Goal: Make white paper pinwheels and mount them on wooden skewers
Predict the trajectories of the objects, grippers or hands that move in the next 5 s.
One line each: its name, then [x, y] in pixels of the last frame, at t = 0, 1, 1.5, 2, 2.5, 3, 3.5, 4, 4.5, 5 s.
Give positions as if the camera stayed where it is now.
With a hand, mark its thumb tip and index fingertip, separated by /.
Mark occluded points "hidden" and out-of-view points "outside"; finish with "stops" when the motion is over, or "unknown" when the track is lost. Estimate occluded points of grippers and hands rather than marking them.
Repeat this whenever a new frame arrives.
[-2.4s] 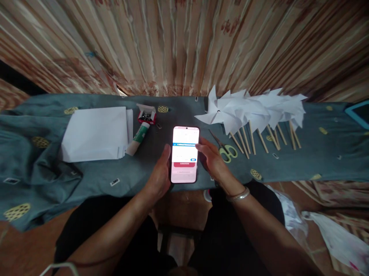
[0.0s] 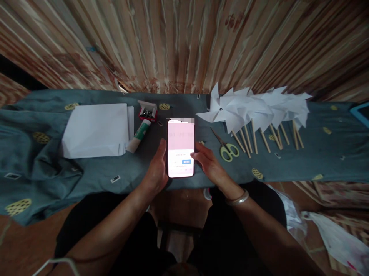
smartphone: [181, 148] [180, 147] [181, 148] [182, 148] [186, 152] [189, 155] [189, 155] [182, 148] stops
left hand: [165, 137]/[182, 138] [163, 138]/[181, 137] [163, 139]/[182, 138] [166, 137]/[184, 138] [170, 140]/[186, 141] [174, 142]/[189, 143] [174, 141]/[189, 143] [165, 137]/[183, 137] stops
right hand: [190, 155]/[182, 149] [187, 161]/[179, 147] [185, 158]/[181, 149] [190, 154]/[182, 148] [197, 147]/[189, 140] [200, 142]/[192, 137] [199, 142]/[192, 139] [192, 155]/[185, 150] stops

